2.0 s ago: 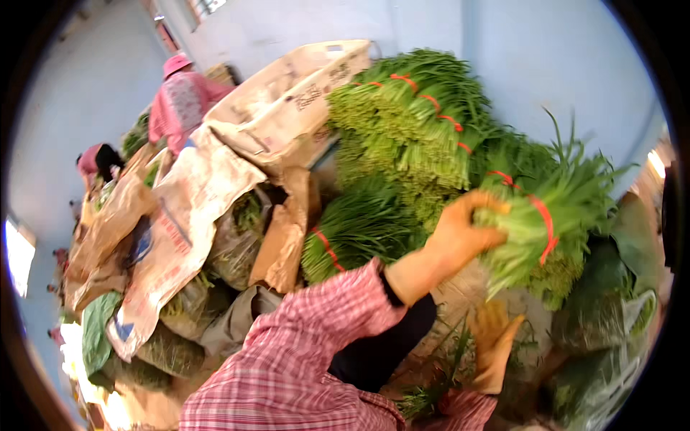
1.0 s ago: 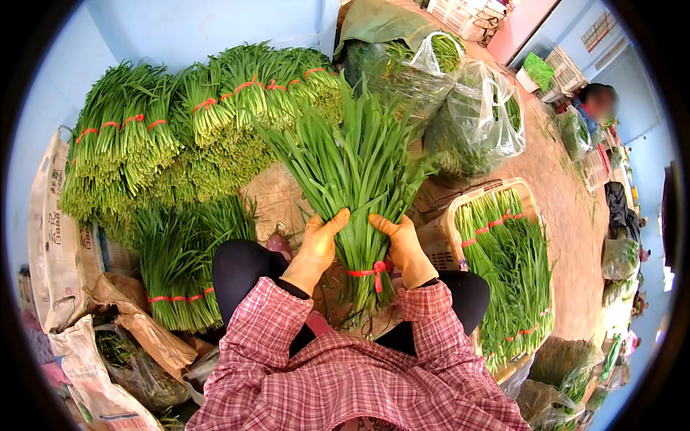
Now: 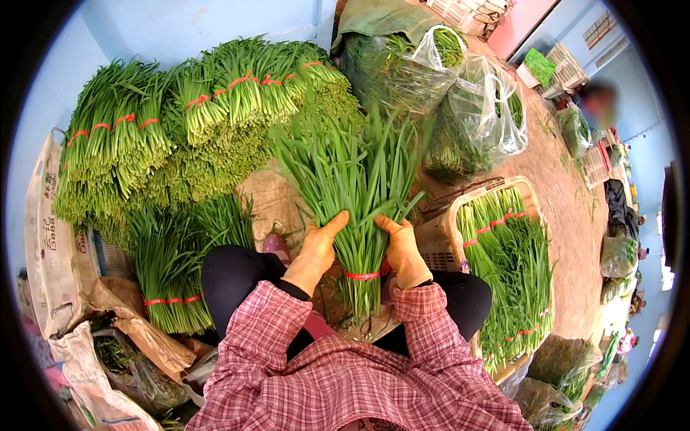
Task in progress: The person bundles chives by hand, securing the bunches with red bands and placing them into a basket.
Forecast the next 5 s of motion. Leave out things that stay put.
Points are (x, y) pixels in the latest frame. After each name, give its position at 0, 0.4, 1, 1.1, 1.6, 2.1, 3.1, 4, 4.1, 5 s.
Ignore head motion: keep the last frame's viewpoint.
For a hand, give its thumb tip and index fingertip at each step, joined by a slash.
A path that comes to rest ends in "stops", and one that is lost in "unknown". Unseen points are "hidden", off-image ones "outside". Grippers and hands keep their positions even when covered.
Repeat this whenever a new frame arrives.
chive bunch with red band: (357, 205) (350, 200) (351, 204) (352, 205) (362, 210) (325, 204) (376, 242) (364, 265) (363, 266) (371, 268)
left hand: (346, 214)/(341, 206) (339, 211)/(335, 205) (354, 223)/(342, 213) (354, 224)/(342, 214) (358, 230)/(344, 220) (304, 192)/(313, 189) (384, 270)/(396, 223) (361, 227)/(364, 219) (357, 225)/(357, 217) (341, 199)/(340, 169)
right hand: (376, 216)/(378, 206) (374, 205)/(387, 192) (390, 146)/(390, 144) (408, 139)/(403, 142) (431, 123)/(427, 123) (396, 232)/(399, 213) (411, 223)/(380, 243) (360, 276)/(371, 233) (360, 279)/(371, 235) (387, 256)/(398, 222)

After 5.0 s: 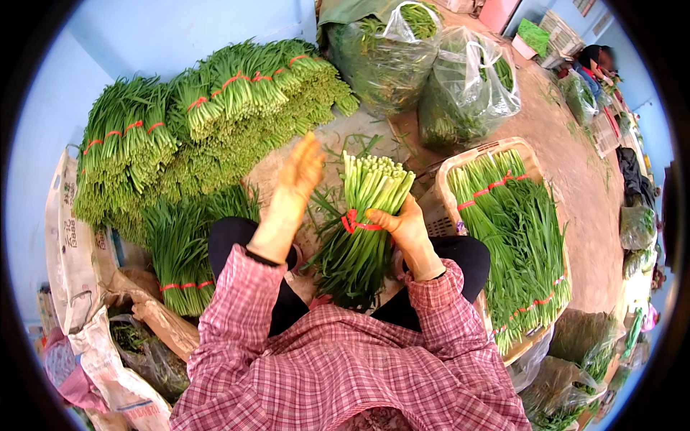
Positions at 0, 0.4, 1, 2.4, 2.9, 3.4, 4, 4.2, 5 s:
chive bunch with red band: (359, 232) (359, 229) (360, 234) (516, 278) (527, 271) (520, 256) hidden hidden hidden
left hand: (314, 160)/(315, 138) (334, 159)/(334, 159) (355, 192)/(356, 173) (497, 291)/(528, 278) (504, 284)/(530, 276) (517, 272)/(532, 250) (219, 132)/(199, 117) (159, 134)/(140, 115) (246, 103)/(227, 85)
right hand: (367, 214)/(379, 183) (368, 213)/(380, 183) (366, 220)/(376, 189) (524, 325)/(518, 311) (514, 317)/(546, 301) (542, 298)/(551, 289) (518, 212)/(521, 195) (485, 188)/(481, 170) (410, 195)/(404, 185)

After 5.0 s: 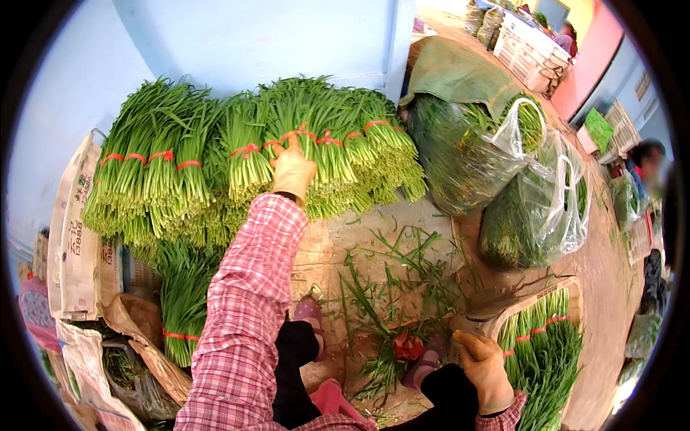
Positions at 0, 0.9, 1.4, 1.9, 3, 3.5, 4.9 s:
chive bunch with red band: (299, 134) (401, 312) (401, 295) (400, 265) (319, 259) stops
chive bunch with red band: (329, 141) (329, 141) (329, 141) (329, 141) (329, 141) (325, 142) (406, 310)
left hand: (306, 166)/(288, 133) (389, 379)/(371, 323) (389, 300)/(386, 284) (390, 269)/(385, 253) (338, 173)/(308, 152) (327, 183)/(308, 170) (396, 333)/(385, 307)
right hand: (461, 346)/(460, 337) (414, 308)/(413, 301) (406, 322)/(409, 302) (424, 300)/(428, 287) (375, 324)/(373, 316) (369, 329)/(368, 321) (401, 340)/(413, 317)

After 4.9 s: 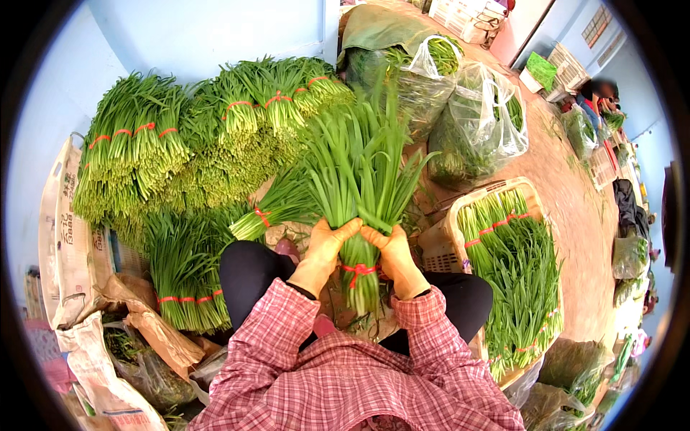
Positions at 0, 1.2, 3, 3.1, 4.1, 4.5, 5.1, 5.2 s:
chive bunch with red band: (360, 199) (372, 215) (369, 216) (370, 217) (368, 215) (362, 213) (364, 213) (367, 214)
left hand: (357, 222)/(345, 208) (365, 224)/(363, 214) (361, 224)/(356, 215) stops
right hand: (364, 228)/(371, 212) (380, 218)/(382, 200) (391, 219)/(390, 217) (392, 218)/(392, 217) (403, 204)/(405, 196) (394, 181)/(402, 163) (403, 196)/(403, 196) (436, 174)/(431, 173)

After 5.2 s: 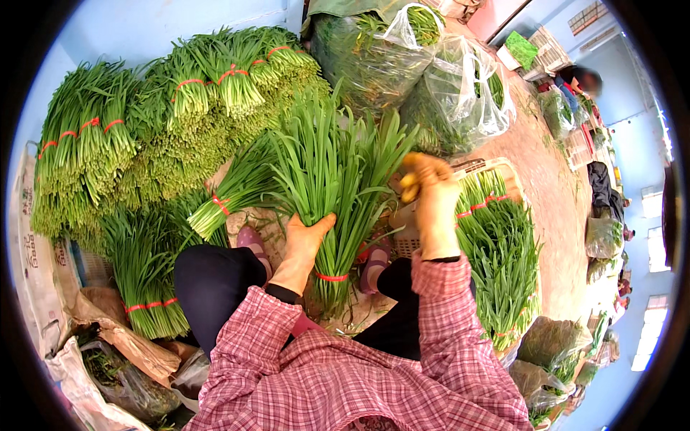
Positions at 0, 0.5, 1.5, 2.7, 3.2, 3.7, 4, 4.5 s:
chive bunch with red band: (334, 201) (332, 207) (327, 207) (318, 200) (356, 197) (344, 211) (339, 214) (344, 212)
left hand: (331, 215)/(322, 204) (331, 216)/(322, 205) (330, 220)/(319, 209) (310, 206)/(301, 199) (314, 204)/(299, 184) (327, 212)/(324, 203) (324, 212)/(324, 201) (338, 219)/(334, 211)
right hand: (415, 159)/(409, 157) (380, 181)/(379, 175) (400, 170)/(396, 166) (403, 200)/(401, 202) (361, 227)/(356, 208) (363, 219)/(353, 213) (374, 214)/(357, 203) (350, 219)/(359, 204)

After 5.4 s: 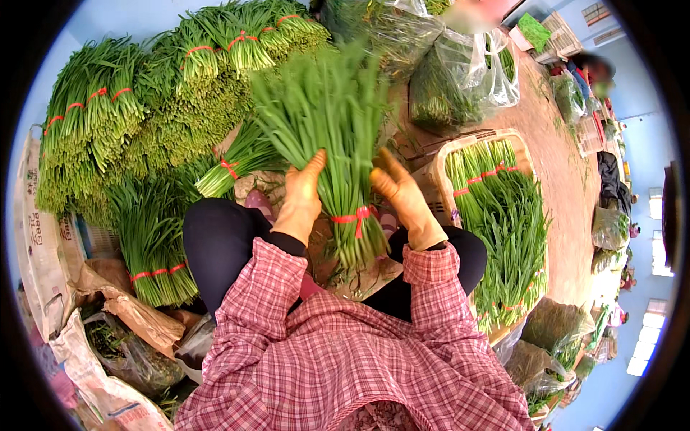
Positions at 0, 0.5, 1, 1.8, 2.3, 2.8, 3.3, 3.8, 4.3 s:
chive bunch with red band: (340, 162) (340, 156) (442, 157) (508, 262) (498, 269) hidden hidden hidden hidden
chive bunch with red band: (133, 248) (133, 248) (133, 248) (133, 248) (133, 248) (133, 248) (144, 249) (119, 253) (155, 109)
left hand: (320, 153)/(315, 153) (315, 149)/(321, 143) (415, 127)/(432, 121) (477, 313)/(519, 306) (487, 290)/(507, 286) (399, 154)/(398, 118) (165, 272)/(130, 270) (135, 278)/(140, 264) (183, 209)/(213, 147)
right hand: (368, 180)/(377, 156) (362, 214)/(368, 180) (467, 244)/(472, 199) (485, 316)/(504, 300) (488, 311)/(512, 299) (508, 262)/(514, 248) (498, 213)/(498, 199) (440, 194)/(437, 175) (301, 161)/(294, 133)

